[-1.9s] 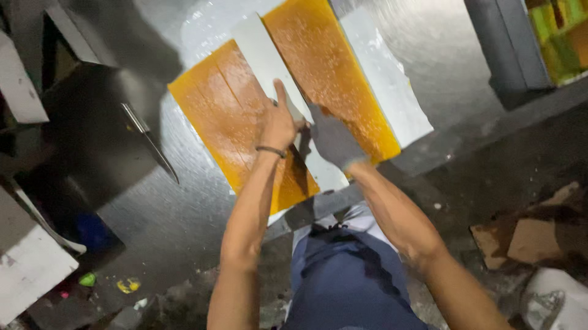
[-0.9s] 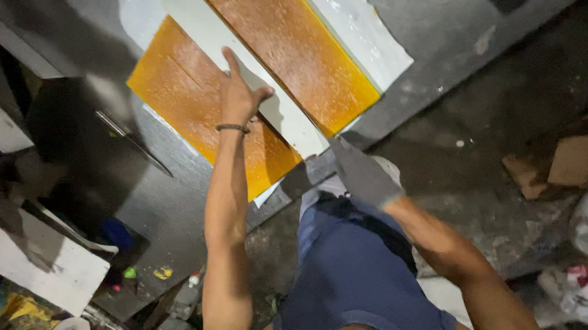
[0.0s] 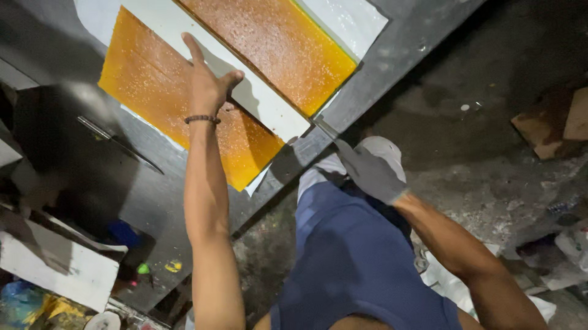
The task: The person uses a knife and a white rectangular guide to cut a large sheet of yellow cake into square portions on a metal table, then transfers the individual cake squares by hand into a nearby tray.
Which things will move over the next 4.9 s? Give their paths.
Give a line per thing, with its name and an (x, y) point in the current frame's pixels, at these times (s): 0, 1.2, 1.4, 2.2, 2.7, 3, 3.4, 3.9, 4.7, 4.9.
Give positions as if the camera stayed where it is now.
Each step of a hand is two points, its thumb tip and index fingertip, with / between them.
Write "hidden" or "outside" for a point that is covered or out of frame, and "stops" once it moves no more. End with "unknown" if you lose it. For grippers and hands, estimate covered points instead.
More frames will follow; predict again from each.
long black-handled knife: (326, 130) (330, 29) (328, 28) (317, 33) (316, 28) (312, 1) outside outside outside outside
white rectangular guide: (221, 62) (227, 22) (226, 20) (243, 28) (252, 33) (247, 32) (230, 28) stops
left hand: (242, 74)/(178, 31) (263, 16)/outside (265, 14)/(194, 2) (260, 15)/outside (251, 14)/outside (267, 36)/outside (260, 39)/outside (238, 57)/(203, 3) (236, 50)/outside (244, 49)/outside
right hand: (345, 162)/(342, 142) (322, 103)/(331, 95) (326, 104)/(338, 100) (317, 106)/(322, 96) (316, 103)/(316, 89) (327, 79)/(328, 47) (266, 19)/outside (222, 7)/outside (235, 18)/outside (247, 30)/outside

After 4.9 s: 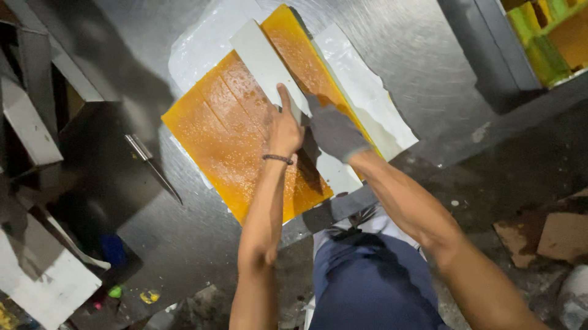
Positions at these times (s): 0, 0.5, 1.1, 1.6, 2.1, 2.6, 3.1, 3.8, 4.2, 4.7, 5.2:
long black-handled knife: (300, 84) (324, 121) (362, 172) (364, 185) (377, 206) (402, 131) (344, 88) (372, 178) (312, 201) (406, 220) (309, 210)
white rectangular guide: (295, 108) (295, 108) (295, 108) (295, 108) (295, 108) (295, 108) (295, 108) (295, 108) (295, 108) (296, 171) (233, 199)
large yellow cake sheet: (268, 116) (268, 116) (268, 116) (268, 116) (268, 116) (268, 116) (273, 129) (288, 145) (271, 143) stops
white plastic liner: (367, 90) (367, 90) (367, 90) (367, 90) (367, 90) (367, 90) (365, 85) (381, 186) (327, 219) (320, 224) (320, 224)
left hand: (299, 126)/(276, 83) (315, 129)/(275, 82) (312, 129)/(275, 83) (309, 128)/(274, 81) (304, 127)/(270, 80) (307, 135)/(268, 106) (215, 176)/(197, 173) (225, 132)/(203, 104) (257, 112)/(232, 77) (293, 192)/(291, 164) (243, 201)/(196, 193)
right hand: (314, 121)/(310, 92) (340, 158)/(338, 136) (372, 212)/(371, 183) (388, 229)/(382, 203) (400, 255)/(398, 229) (408, 188)/(416, 168) (368, 146)/(358, 131) (340, 221)/(357, 198) (294, 249)/(306, 222) (366, 252)/(377, 229) (296, 262)/(301, 255)

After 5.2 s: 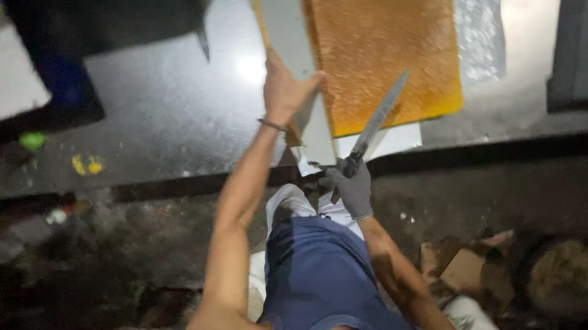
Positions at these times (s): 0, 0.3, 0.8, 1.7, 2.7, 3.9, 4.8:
long black-handled knife: (379, 119) (356, 110) (343, 101) (344, 105) (347, 104) (302, 6) outside
white rectangular guide: (300, 73) (294, 68) (292, 52) (295, 55) (306, 72) (281, 55) (281, 55)
left hand: (324, 74)/(273, 39) (309, 70)/(262, 48) (305, 64)/(263, 44) (311, 65)/(266, 44) (299, 56)/(291, 47) (295, 75)/(278, 21) (287, 73)/(277, 17)
right hand: (332, 171)/(338, 166) (310, 154)/(325, 155) (306, 144)/(317, 144) (311, 145)/(319, 141) (317, 146)/(325, 145) (308, 65)/(314, 36) (291, 59)/(299, 15)

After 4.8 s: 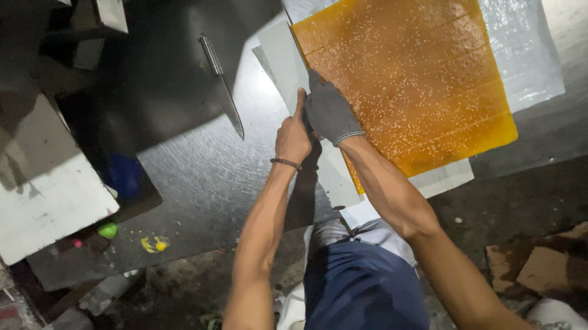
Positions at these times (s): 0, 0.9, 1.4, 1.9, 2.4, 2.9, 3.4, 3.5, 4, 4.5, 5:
long black-handled knife: (303, 57) (315, 85) (328, 113) (336, 137) (355, 177) (361, 195) (367, 207) (371, 219) (380, 249) (356, 161) (408, 145)
white rectangular guide: (311, 115) (311, 115) (311, 115) (311, 115) (311, 115) (311, 115) (311, 115) (311, 115) (311, 115) (307, 128) (339, 106)
left hand: (318, 136)/(299, 89) (313, 133)/(298, 87) (320, 137)/(297, 88) (318, 137)/(295, 89) (316, 132)/(296, 84) (310, 130)/(292, 85) (307, 129)/(289, 85) (308, 130)/(291, 86) (301, 126)/(282, 84) (322, 125)/(284, 88) (365, 109)/(322, 75)
right hand: (319, 125)/(320, 83) (315, 127)/(325, 99) (335, 148)/(337, 125) (346, 177)/(348, 152) (363, 213)/(361, 187) (370, 231)/(371, 202) (376, 244)/(376, 217) (383, 255)/(380, 226) (397, 293)/(398, 268) (343, 206)/(356, 197) (373, 191)/(381, 190)

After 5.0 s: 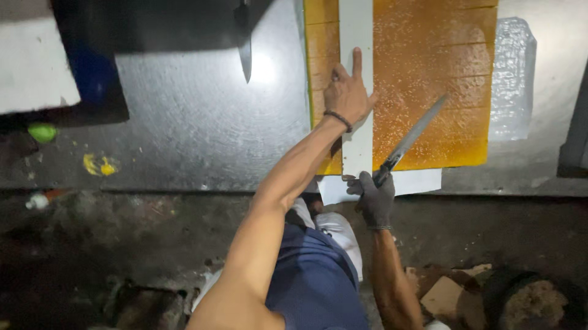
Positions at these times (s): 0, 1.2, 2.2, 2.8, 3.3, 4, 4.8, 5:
long black-handled knife: (409, 139) (406, 137) (408, 137) (413, 85) (379, 17) (380, 37) (380, 74) (382, 100)
white rectangular guide: (357, 84) (358, 88) (366, 105) (356, 83) stops
left hand: (378, 97)/(354, 48) (380, 97)/(352, 51) (366, 95)/(362, 84) (370, 106)/(356, 49) (349, 93)/(355, 49) (343, 98)/(353, 52) (352, 104)/(351, 49) (355, 108)/(352, 45)
right hand: (363, 173)/(369, 174) (364, 171)/(370, 177) (368, 173)/(374, 174) (397, 148)/(411, 123) (371, 69)/(386, 42) (374, 77)/(383, 57) (375, 109)/(382, 93) (376, 129)/(386, 103)

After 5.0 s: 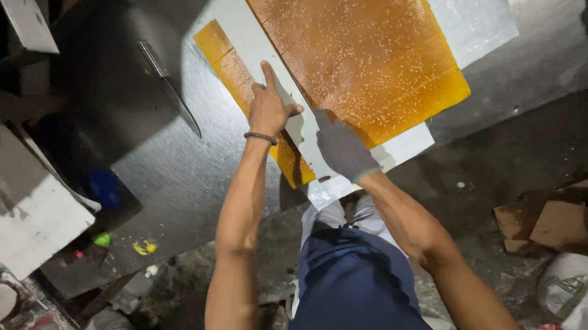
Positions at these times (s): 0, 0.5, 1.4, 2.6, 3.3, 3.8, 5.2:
long black-handled knife: (306, 99) (319, 113) (353, 173) (354, 160) (264, 34) (330, 142) (476, 231)
left hand: (299, 110)/(258, 60) (296, 107)/(257, 58) (288, 106)/(252, 57) (293, 103)/(251, 55) (281, 104)/(259, 62) (297, 105)/(254, 58) (391, 245)/(396, 219)
right hand: (314, 129)/(313, 99) (331, 153)/(329, 135) (361, 204)/(359, 176) (373, 209)/(375, 185) (281, 72)/(283, 47) (347, 182)/(345, 153) (475, 286)/(475, 264)

